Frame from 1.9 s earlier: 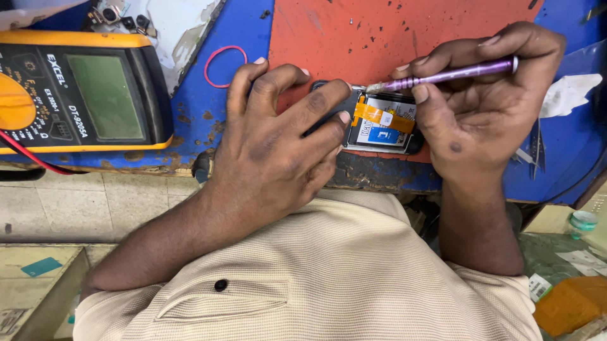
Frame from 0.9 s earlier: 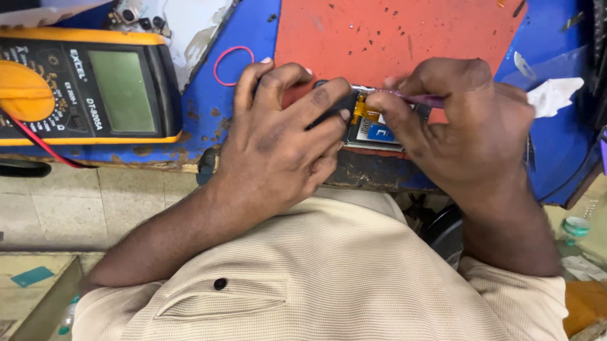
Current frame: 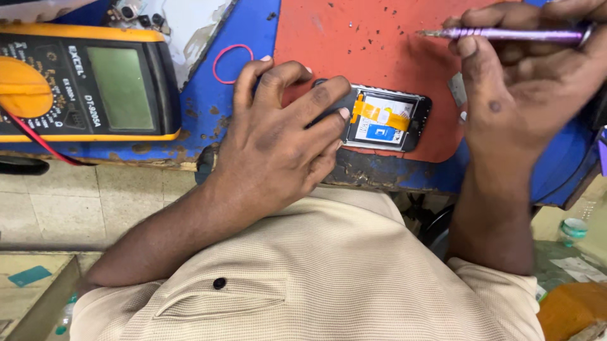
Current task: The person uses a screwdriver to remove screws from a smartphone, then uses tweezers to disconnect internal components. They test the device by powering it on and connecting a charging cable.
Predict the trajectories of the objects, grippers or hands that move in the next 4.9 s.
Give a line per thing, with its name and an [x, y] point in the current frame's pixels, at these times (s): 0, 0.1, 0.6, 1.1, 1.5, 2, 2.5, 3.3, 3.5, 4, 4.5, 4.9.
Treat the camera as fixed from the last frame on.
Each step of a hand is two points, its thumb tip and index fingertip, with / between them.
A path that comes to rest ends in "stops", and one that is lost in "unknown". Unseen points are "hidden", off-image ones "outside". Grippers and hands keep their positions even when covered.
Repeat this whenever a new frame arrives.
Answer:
purple precision screwdriver: [505, 34] [505, 33] [496, 58] [417, 156] [412, 157] hidden hidden [516, 9] outside [467, 76] [401, 96] [398, 98]
left hand: [334, 148]/[334, 129] [334, 146]/[335, 126] [335, 146]/[336, 126] [333, 145]/[329, 125] [334, 148]/[329, 127] [330, 149]/[328, 129] [336, 144]/[331, 125] [338, 141]/[340, 118] [338, 141]/[345, 112] [314, 134]/[322, 110] [307, 134]/[312, 100] [306, 135]/[313, 100]
right hand: [447, 53]/[513, 25] [458, 47]/[523, 20] [455, 64]/[532, 42] [394, 143]/[437, 151] [391, 147]/[437, 159] [366, 179]/[388, 181] [359, 168]/[381, 170] [472, 37]/outside [465, 19]/outside [440, 77]/[518, 66] [381, 95]/[434, 96] [379, 94]/[426, 97]

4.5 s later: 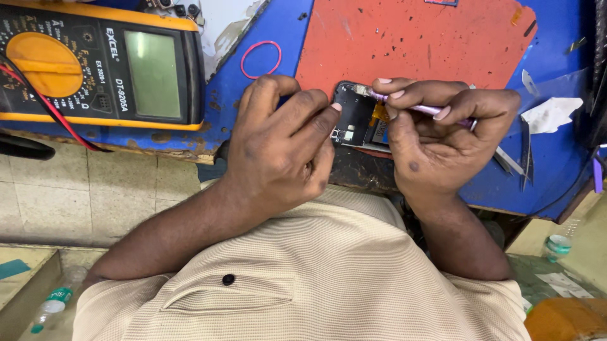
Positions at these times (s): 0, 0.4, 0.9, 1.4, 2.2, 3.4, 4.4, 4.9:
purple precision screwdriver: [420, 108] [417, 109] [370, 87] [378, 87] [390, 89] [429, 128] [437, 134] [422, 133]
left hand: [324, 139]/[334, 106] [324, 140]/[335, 106] [325, 143]/[337, 110] [328, 144]/[337, 111] [326, 139]/[338, 108] [342, 130]/[336, 115] [340, 127]/[331, 120] [337, 130]/[323, 118]
right hand: [400, 106]/[453, 110] [398, 105]/[446, 110] [362, 98]/[391, 79] [358, 93]/[384, 75] [363, 91]/[398, 71] [400, 127]/[471, 125] [410, 138]/[478, 134] [396, 136]/[461, 133]

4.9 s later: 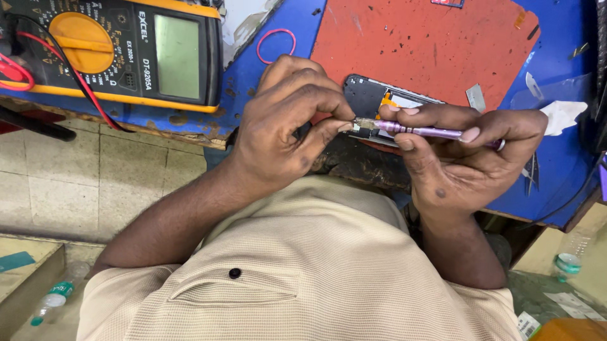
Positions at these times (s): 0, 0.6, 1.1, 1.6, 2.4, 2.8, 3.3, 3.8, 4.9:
purple precision screwdriver: [432, 132] [401, 147] [372, 147] [427, 138] [426, 144] [412, 142] [396, 147] [383, 146] [358, 144]
left hand: [350, 126]/[337, 113] [337, 137]/[370, 69] [333, 122]/[351, 63] [349, 154]/[351, 109] [350, 138]/[346, 122] [350, 136]/[346, 121] [335, 127]/[364, 68] [335, 122]/[362, 65] [334, 132]/[365, 63]
right hand: [406, 134]/[470, 132] [383, 134]/[422, 140] [357, 144]/[385, 155] [398, 128]/[460, 126] [397, 134]/[457, 142] [386, 135]/[444, 143] [370, 137]/[415, 146] [362, 140]/[403, 148] [351, 149]/[380, 146]

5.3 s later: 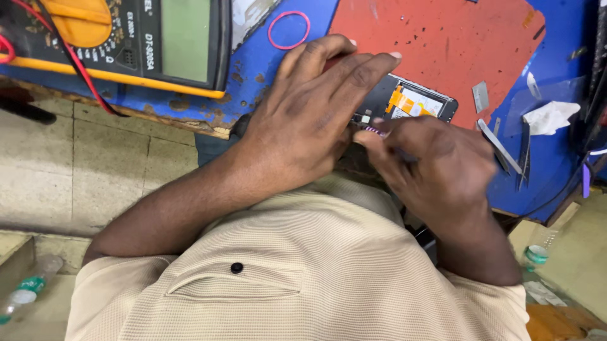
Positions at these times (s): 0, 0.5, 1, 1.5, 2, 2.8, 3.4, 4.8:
purple precision screwdriver: [377, 133] [373, 132] [376, 132] [379, 132] [515, 37] [466, 122] [446, 128] [443, 126]
left hand: [347, 123]/[389, 53] [353, 129]/[391, 56] [349, 135]/[394, 60] [354, 132]/[396, 58] [355, 132]/[402, 57] [382, 116]/[381, 99] [377, 111]/[374, 98] [353, 135]/[369, 108]
right hand: [370, 137]/[399, 139] [367, 145]/[390, 143] [369, 150]/[391, 142] [361, 137]/[386, 126] [477, 53]/[575, 12] [439, 120]/[501, 126] [415, 124]/[483, 117] [402, 115]/[447, 109]

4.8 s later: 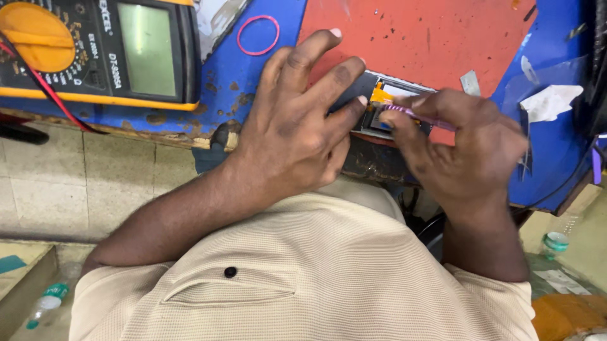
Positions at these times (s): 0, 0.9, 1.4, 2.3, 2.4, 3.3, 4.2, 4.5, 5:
purple precision screwdriver: [427, 118] [541, 29] [487, 30] [437, 112] [432, 112] [422, 114] [379, 92] [369, 89] [402, 78]
left hand: [339, 133]/[353, 104] [346, 125]/[360, 105] [346, 104]/[350, 97] [349, 104]/[344, 97] [347, 103]/[342, 96] [333, 133]/[363, 47] [321, 122]/[354, 41] [320, 119]/[354, 37] [325, 122]/[354, 36]
right hand: [385, 110]/[429, 101] [483, 46]/[580, 4] [460, 40]/[533, 14] [410, 109]/[466, 99] [403, 109]/[466, 97] [405, 107]/[445, 110] [364, 84]/[407, 69] [367, 91]/[405, 80] [365, 94]/[388, 86]

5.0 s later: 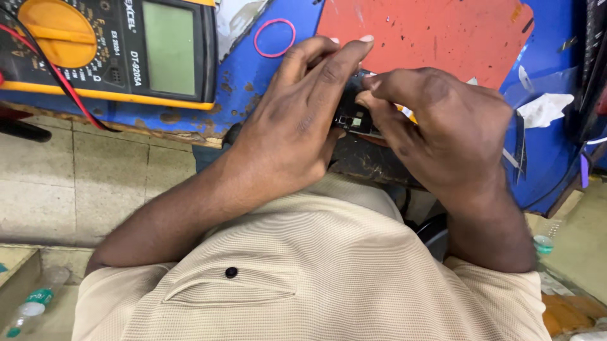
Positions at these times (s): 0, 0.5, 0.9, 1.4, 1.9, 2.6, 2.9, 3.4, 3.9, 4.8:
purple precision screwdriver: [406, 82] [438, 72] [478, 18] [515, 92] [522, 146] [522, 163] [504, 157] [510, 150] [493, 142] [479, 135]
left hand: [329, 125]/[362, 41] [334, 130]/[366, 37] [340, 116]/[351, 54] [396, 129]/[409, 91] [424, 138]/[437, 124] [424, 136]/[440, 128] [416, 135]/[437, 125] [401, 153]/[435, 107] [371, 146]/[392, 111] [381, 149]/[390, 112]
right hand: [370, 97]/[394, 88] [409, 78]/[449, 54] [452, 45]/outside [482, 92]/[558, 67] [488, 138]/[560, 131] [489, 147]/[541, 147] [474, 142]/[509, 150] [477, 139]/[534, 132] [468, 130]/[527, 139] [462, 127]/[505, 133]

